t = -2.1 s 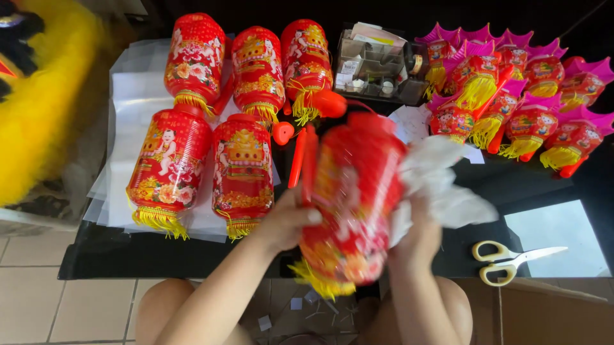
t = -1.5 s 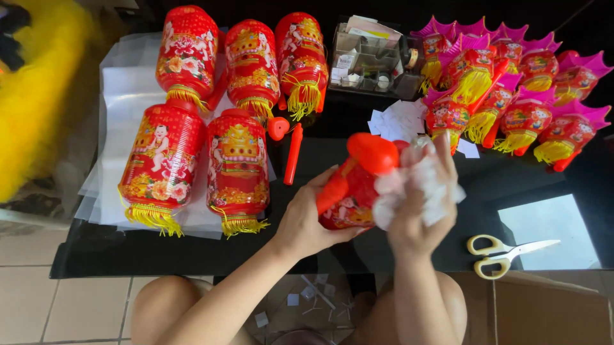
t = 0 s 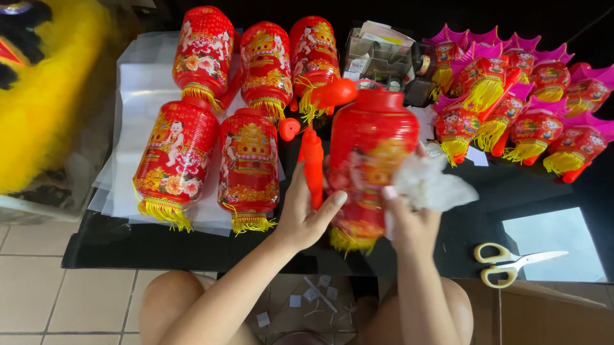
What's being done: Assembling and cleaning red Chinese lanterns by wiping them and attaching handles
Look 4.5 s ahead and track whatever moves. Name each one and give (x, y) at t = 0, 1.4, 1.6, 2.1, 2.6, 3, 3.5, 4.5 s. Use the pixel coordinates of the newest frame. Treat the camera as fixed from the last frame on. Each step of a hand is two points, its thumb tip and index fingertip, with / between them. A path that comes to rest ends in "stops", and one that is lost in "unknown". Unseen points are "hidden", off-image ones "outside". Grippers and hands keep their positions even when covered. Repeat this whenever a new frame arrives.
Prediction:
red lantern with yellow tassel: (370, 168) (368, 188) (359, 187) (373, 183) (374, 190) (364, 169) (354, 186) (349, 201)
white wiping tissue: (430, 184) (449, 202) (408, 216) (393, 199) (378, 204) (342, 222) (497, 210) (504, 210)
red plastic tube handle: (314, 171) (313, 163) (300, 158) (361, 182) (358, 183) (327, 161) (306, 155) (326, 171)
left hand: (349, 190)/(335, 150) (352, 210)/(346, 179) (340, 204)/(323, 179) (362, 218)/(347, 185) (377, 236)/(351, 180) (353, 198)/(333, 149) (353, 212)/(316, 140) (364, 222)/(330, 186)
right hand: (373, 178)/(407, 147) (391, 209)/(405, 194) (382, 209)/(395, 198) (385, 200)/(393, 182) (362, 207)/(360, 191) (343, 232)/(333, 211) (526, 201)/(537, 194) (448, 199)/(491, 184)

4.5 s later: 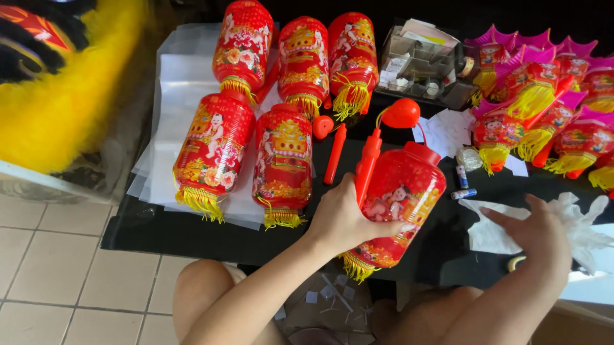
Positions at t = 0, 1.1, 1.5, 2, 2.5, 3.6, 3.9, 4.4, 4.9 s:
red lantern with yellow tassel: (395, 206) (396, 231) (392, 241) (400, 239) stops
white wiping tissue: (547, 225) (578, 221) stops
red plastic tube handle: (366, 172) (379, 186) (383, 203) (393, 201) (388, 195) (390, 192) (390, 196) (388, 202) (390, 197)
left hand: (405, 228)/(367, 188) (413, 246)/(370, 208) (396, 222)/(368, 210) (404, 219)/(379, 212) (396, 212)/(378, 188) (393, 207)/(376, 189) (388, 192)/(387, 211) (388, 186)/(386, 226) (383, 187)/(389, 213)
right hand: (485, 208)/(532, 196) (438, 168)/(433, 186) (389, 173)/(394, 178) (423, 173)/(414, 179) (429, 175)/(417, 166) (431, 176)/(415, 163) (428, 177)/(412, 165) (435, 174)/(418, 162) (436, 174)/(420, 162)

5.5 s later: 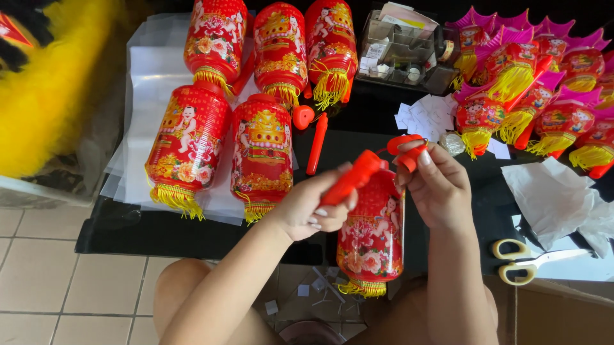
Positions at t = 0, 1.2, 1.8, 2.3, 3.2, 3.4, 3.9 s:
red plastic tube handle: (350, 179) (366, 211) (352, 182) stops
blue and white AA battery: hidden hidden (446, 133) (405, 163) (409, 169) (409, 169) (404, 173)
left hand: (345, 165)/(350, 208) (376, 221)/(373, 201) (365, 197)/(360, 177) (360, 185)/(353, 168) (359, 189)/(351, 174) stops
right hand: (424, 156)/(405, 146) (446, 164)/(457, 152) (444, 149)/(450, 122) (395, 170)/(410, 143) (412, 179)/(432, 148) (410, 179)/(432, 149) (404, 182)/(428, 157)

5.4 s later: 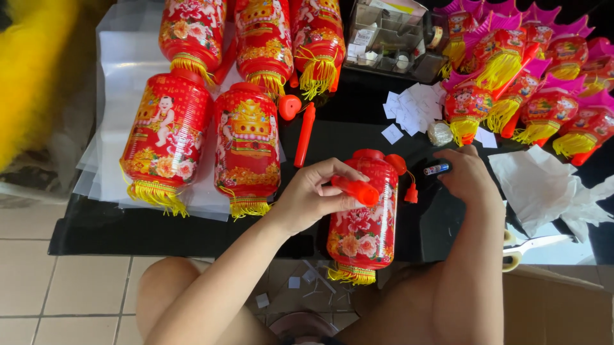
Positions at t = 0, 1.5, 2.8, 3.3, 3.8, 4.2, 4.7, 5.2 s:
red plastic tube handle: (355, 189) (351, 186) (347, 152) (364, 175) (368, 184) stops
blue and white AA battery: (436, 169) (400, 184) (360, 128) (388, 154) hidden hidden hidden hidden
left hand: (359, 202)/(361, 183) (362, 201)/(358, 177) (349, 169)/(353, 159) (358, 191)/(368, 179) (363, 197)/(366, 199) stops
right hand: (443, 180)/(434, 154) (402, 195)/(426, 177) (410, 190)/(432, 190) (419, 169)/(419, 170) (419, 154)/(412, 148) (409, 161)/(403, 153) (411, 161)/(406, 147) (408, 164)/(407, 149)

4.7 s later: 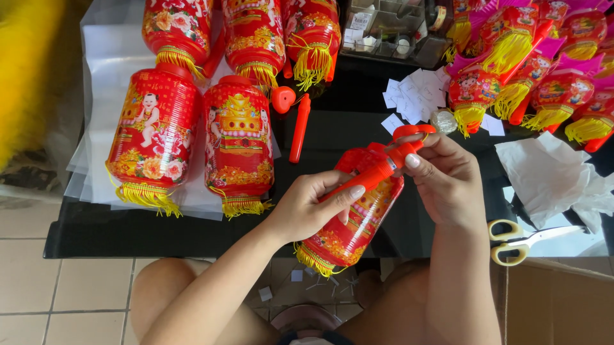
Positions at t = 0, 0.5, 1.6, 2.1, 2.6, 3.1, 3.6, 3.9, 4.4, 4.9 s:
red lantern with yellow tassel: (353, 208) (353, 208) (353, 208) (353, 208) (353, 208) (353, 208) (353, 208) (353, 208) (353, 208) (319, 220)
red plastic tube handle: (365, 178) (363, 178) (361, 177) (357, 178) (362, 176) (358, 176) (350, 177) (348, 178) (348, 181) (360, 196)
left hand: (358, 194)/(363, 194) (356, 192)/(363, 192) (355, 190)/(361, 190) (359, 189)/(364, 182) (352, 184)/(358, 191) (358, 190)/(353, 165) (360, 184)/(345, 176) (362, 188)/(351, 185) (367, 190)/(355, 182) (355, 191)/(337, 228)
right hand: (409, 155)/(404, 140) (406, 159)/(405, 142) (396, 163)/(399, 143) (392, 162)/(398, 148) (389, 164)/(393, 156) (389, 159)/(391, 153) (382, 162)/(385, 150) (381, 161)/(382, 148) (385, 167)/(386, 154) (394, 192)/(394, 170)

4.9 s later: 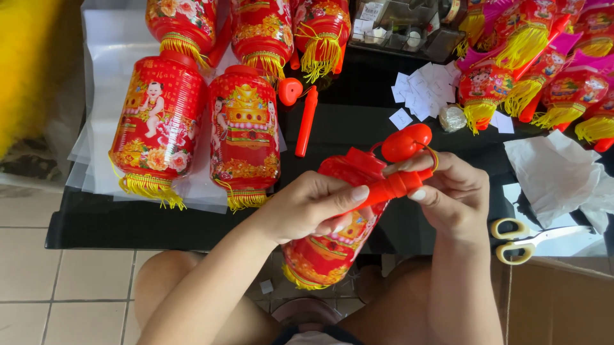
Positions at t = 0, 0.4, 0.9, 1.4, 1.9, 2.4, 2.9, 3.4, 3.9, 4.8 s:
red lantern with yellow tassel: (336, 218) (344, 218) (342, 218) (355, 208) (341, 216) (338, 221) (346, 219) (338, 216) (344, 224) (338, 216)
red plastic tube handle: (372, 194) (362, 185) (366, 212) (364, 198) (364, 195) (359, 202) (366, 195) (365, 194) (356, 203) (360, 202)
left hand: (368, 189)/(348, 226) (378, 194)/(371, 174) (369, 203)/(372, 237) (376, 212)/(376, 206) (376, 207)/(371, 189) (375, 216)/(381, 198) (354, 194)/(363, 178) (368, 200)/(360, 180) (366, 219)/(379, 210) (365, 211)/(375, 199)
right hand: (406, 190)/(407, 168) (401, 184)/(409, 158) (416, 218)/(428, 203) (414, 203)/(417, 174) (407, 197)/(405, 177) (413, 209)/(409, 188) (405, 199)/(409, 176) (403, 192)/(409, 177) (410, 209)/(406, 181) (406, 208)/(404, 185)

